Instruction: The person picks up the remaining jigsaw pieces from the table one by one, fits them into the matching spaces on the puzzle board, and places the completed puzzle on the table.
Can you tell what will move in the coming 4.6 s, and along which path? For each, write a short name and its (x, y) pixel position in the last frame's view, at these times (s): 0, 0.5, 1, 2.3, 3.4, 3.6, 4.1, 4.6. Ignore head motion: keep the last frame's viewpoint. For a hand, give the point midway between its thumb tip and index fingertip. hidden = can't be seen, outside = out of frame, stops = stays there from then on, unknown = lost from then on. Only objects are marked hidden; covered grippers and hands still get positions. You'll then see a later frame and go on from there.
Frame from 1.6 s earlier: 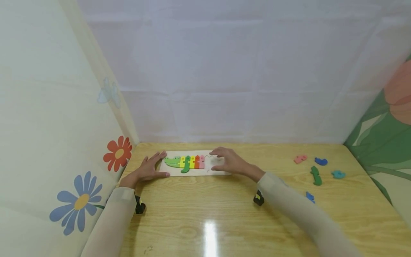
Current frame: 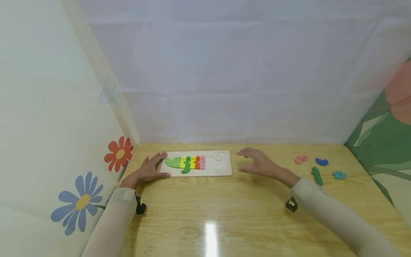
right hand: (231, 162) (237, 164) (241, 164) (258, 163) (276, 159) (277, 158) (282, 158) (286, 159)

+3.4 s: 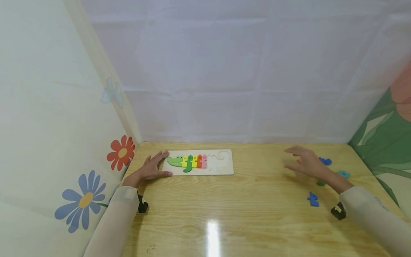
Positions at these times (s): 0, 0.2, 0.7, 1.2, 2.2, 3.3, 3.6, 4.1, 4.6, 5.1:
right hand: (278, 158) (279, 157) (284, 157) (288, 158) (295, 159) stops

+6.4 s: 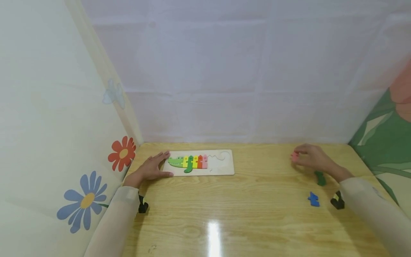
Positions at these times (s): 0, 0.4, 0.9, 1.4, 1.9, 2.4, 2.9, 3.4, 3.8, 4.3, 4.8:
pink jigsaw piece: (295, 156) (292, 154) (285, 155) (278, 154) (273, 154) (266, 153) (258, 154) (251, 155) (246, 155) (241, 155) (236, 155)
right hand: (287, 156) (284, 154) (276, 155) (270, 155) (264, 153) (258, 154) (251, 154) (243, 155) (238, 155) (233, 156) (227, 156)

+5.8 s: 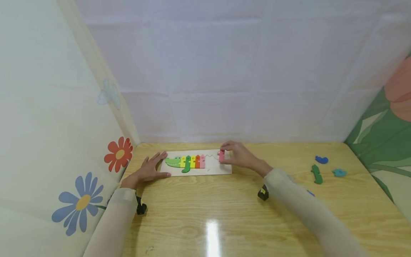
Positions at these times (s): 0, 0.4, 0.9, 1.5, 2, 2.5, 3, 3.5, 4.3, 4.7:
pink jigsaw piece: (222, 156) (219, 158) (216, 158) (211, 161) (208, 162) stops
right hand: (213, 156) (211, 157) (208, 159) (202, 161) (200, 161) stops

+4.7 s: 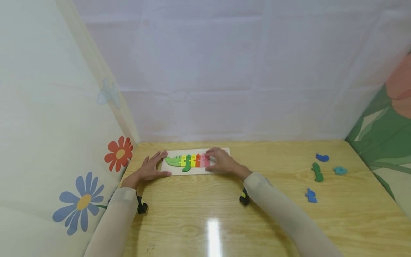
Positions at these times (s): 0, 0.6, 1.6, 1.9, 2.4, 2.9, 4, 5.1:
right hand: (198, 162) (199, 164) (216, 162) (220, 162) (227, 164) (235, 165) (258, 164) (284, 167)

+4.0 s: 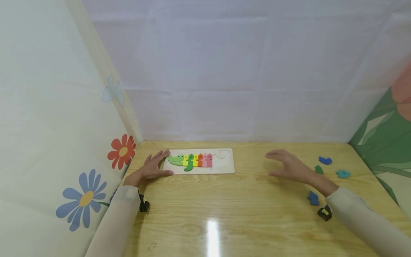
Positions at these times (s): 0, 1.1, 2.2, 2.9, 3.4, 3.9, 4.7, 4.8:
right hand: (261, 165) (286, 169) (307, 173) (310, 176) stops

